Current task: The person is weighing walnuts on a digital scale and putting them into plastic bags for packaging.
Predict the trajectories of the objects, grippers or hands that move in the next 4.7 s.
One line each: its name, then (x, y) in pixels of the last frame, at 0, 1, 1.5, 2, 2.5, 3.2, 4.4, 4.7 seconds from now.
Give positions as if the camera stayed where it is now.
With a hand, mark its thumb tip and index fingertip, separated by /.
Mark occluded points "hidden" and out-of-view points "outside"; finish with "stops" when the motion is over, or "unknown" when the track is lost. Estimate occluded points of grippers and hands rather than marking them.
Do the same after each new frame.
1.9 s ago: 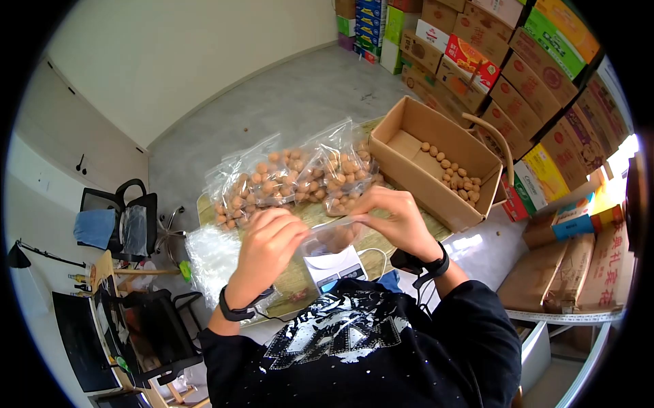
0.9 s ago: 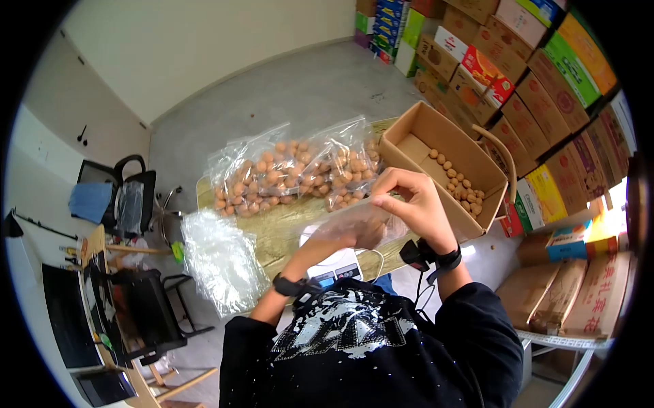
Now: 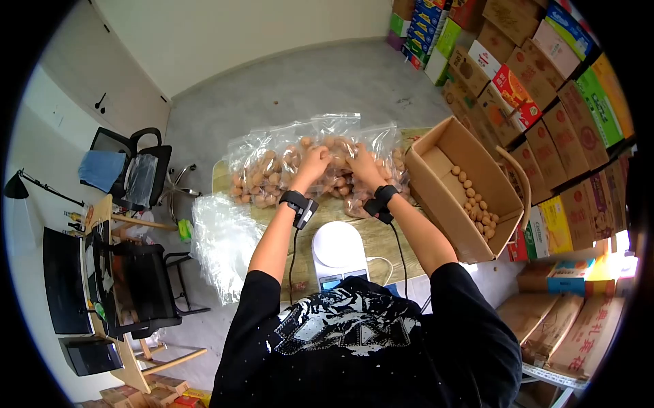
clear zip bag: hidden (234, 254) (283, 242) (329, 230) (396, 213) (432, 220) (411, 236) (418, 228)
handful of walnuts: hidden hidden hidden hidden hidden (461, 171) (409, 171) (431, 153)
left hand: (331, 156)/(327, 150) (235, 268)/(234, 261) (275, 272)/(277, 260) (348, 258)/(344, 256) (400, 244)/(400, 222) (419, 229)/(417, 220) (405, 251)/(400, 243) (408, 233)/(402, 226)
right hand: (345, 155)/(356, 145) (388, 219)/(387, 214) (316, 245)/(317, 251) (342, 246)/(350, 251) (402, 234)/(405, 237) (468, 223)/(468, 222) (413, 178)/(406, 170) (433, 155)/(432, 145)

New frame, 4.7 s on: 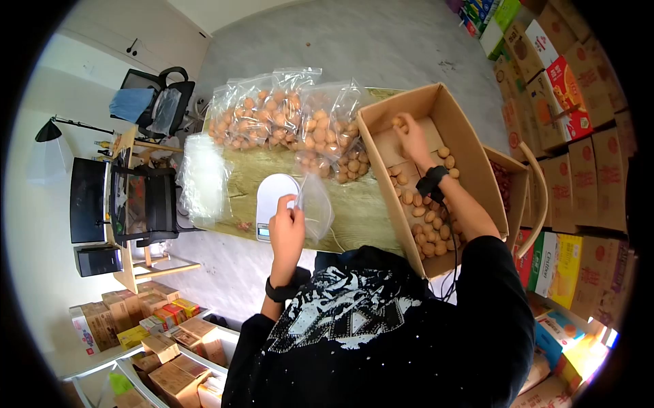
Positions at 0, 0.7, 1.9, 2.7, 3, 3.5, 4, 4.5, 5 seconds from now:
clear zip bag: (315, 207) (338, 203) (319, 210) (328, 204) (330, 206) (348, 207) (343, 205) (333, 209) (323, 206)
handful of walnuts: (399, 123) (344, 203) (321, 211) (330, 206) (332, 208) hidden hidden hidden hidden
handful of walnuts: hidden (391, 178) (396, 163) (410, 167) (407, 160) (361, 210) (342, 205) hidden hidden
single walnut: hidden hidden hidden hidden hidden (377, 226) (386, 237) (392, 244) (397, 250)
left hand: (297, 210)/(295, 200) (334, 200)/(332, 206) (297, 207)/(300, 219) (307, 198)/(308, 210) (311, 201)/(312, 211) (337, 204)/(337, 214) (327, 203)/(330, 210) (313, 205)/(319, 212) (303, 200)/(307, 206)
right hand: (397, 127)/(398, 114) (351, 198)/(345, 191) (387, 176)/(385, 164) (407, 168)/(412, 163) (402, 164)/(406, 160) (348, 191)/(343, 198) (366, 188)/(360, 190) (429, 273)/(426, 265) (398, 270)/(400, 251)

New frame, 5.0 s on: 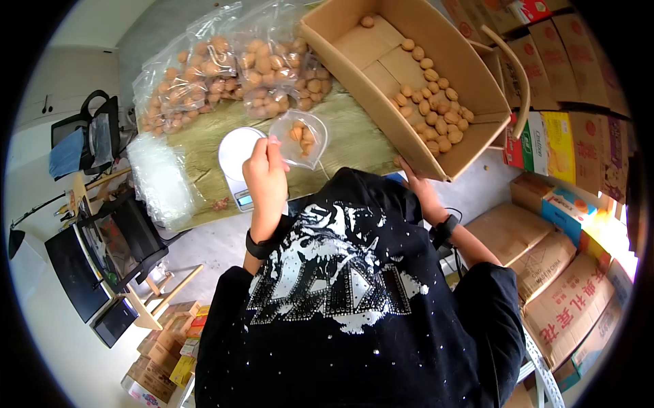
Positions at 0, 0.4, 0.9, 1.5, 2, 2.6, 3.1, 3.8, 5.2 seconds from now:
clear zip bag: (300, 138) (281, 148) (289, 144) (288, 146) (310, 126) (330, 129) (326, 130) (298, 153) (233, 149)
single walnut: (398, 161) (364, 173) hidden hidden hidden hidden hidden hidden hidden
single walnut: (367, 21) (367, 21) (367, 21) (352, 24) (333, 45) hidden hidden hidden hidden
handful of walnuts: (415, 51) (415, 51) (415, 51) (415, 51) (415, 51) (411, 45) (404, 52) (293, 151) hidden
left hand: (273, 140)/(280, 145) (259, 143)/(264, 155) (265, 141)/(272, 151) (265, 151)/(275, 158) (284, 131)/(295, 142) (301, 130)/(313, 139) (300, 133)/(311, 139) (273, 160)/(283, 168) (228, 167)/(220, 159)
right hand: (407, 182)/(401, 161) (365, 182)/(360, 171) (304, 141)/(285, 115) (353, 35)/(347, 21) (335, 63)/(323, 48) (407, 54)/(401, 41) (393, 48)/(389, 42) (341, 108)/(313, 93) (237, 136)/(245, 138)

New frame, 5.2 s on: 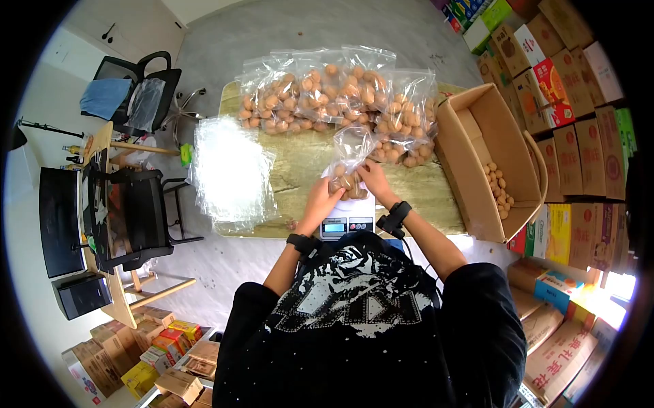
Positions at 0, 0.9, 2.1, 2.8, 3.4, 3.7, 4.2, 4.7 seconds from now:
left hand: (343, 190)/(333, 179) (326, 193)/(311, 173) (335, 144)/(332, 132) (331, 147)/(329, 141) (330, 148)/(329, 143) (325, 148)/(325, 146) (327, 149)/(328, 148) (333, 152)/(333, 147)
right hand: (357, 166)/(360, 170) (375, 166)/(376, 166) (370, 152)/(369, 145) (375, 146)/(374, 141) (378, 145)/(377, 143) (385, 146)/(383, 146) (393, 147)/(391, 148) (386, 153)/(392, 138)

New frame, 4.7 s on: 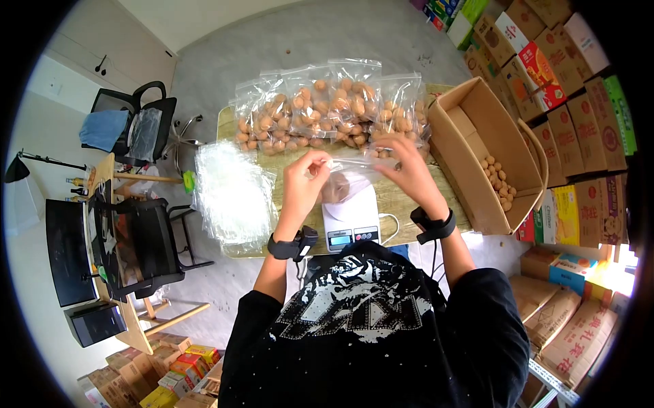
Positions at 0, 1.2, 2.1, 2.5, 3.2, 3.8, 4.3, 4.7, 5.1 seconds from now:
left hand: (328, 166)/(328, 161) (321, 175)/(320, 170) (322, 179)/(318, 172) (326, 180)/(324, 173) (326, 181)/(322, 177) (305, 188)/(303, 182) (347, 177)/(344, 168) (344, 177)/(342, 172) (347, 180)/(344, 176)
right hand: (379, 160)/(383, 146) (349, 173)/(352, 167) (347, 179)/(348, 173) (348, 179)/(350, 172) (346, 180)/(348, 172) (364, 171)/(363, 169) (358, 171)/(361, 167) (356, 174)/(359, 169) (355, 178)/(358, 172)

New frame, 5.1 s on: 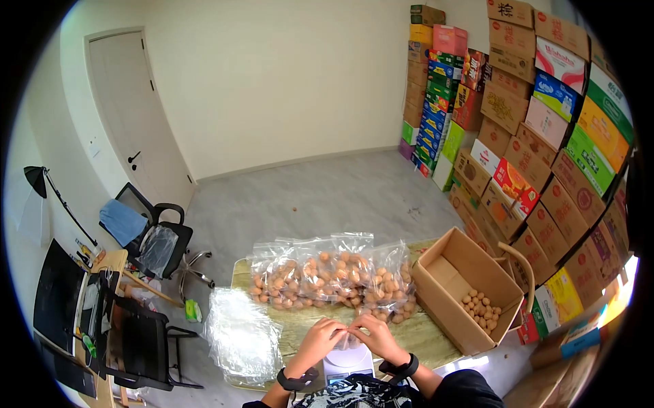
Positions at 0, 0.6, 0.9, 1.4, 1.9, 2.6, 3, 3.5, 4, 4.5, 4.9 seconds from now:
clear zip bag: (347, 340) (353, 337) (354, 335) (356, 334) (360, 334) (363, 334) (367, 332) (367, 334) (363, 333) (342, 341) (342, 344)
left hand: (345, 333)/(342, 330) (348, 331)/(346, 328) (348, 329)/(345, 326) (345, 330)/(342, 327) (351, 330)/(348, 327) (346, 331)/(344, 327) (343, 332)/(340, 330) (335, 333)/(331, 329) (332, 335)/(319, 337) (323, 324)/(324, 327) (319, 321)/(322, 323)
right hand: (351, 331)/(353, 327) (356, 329)/(358, 326) (359, 327)/(362, 324) (363, 326)/(365, 323) (365, 327)/(367, 323) (373, 324)/(375, 321) (379, 322)/(382, 318) (385, 323)/(384, 319) (396, 321)/(397, 317) (354, 352)/(338, 324) (343, 361)/(334, 338)

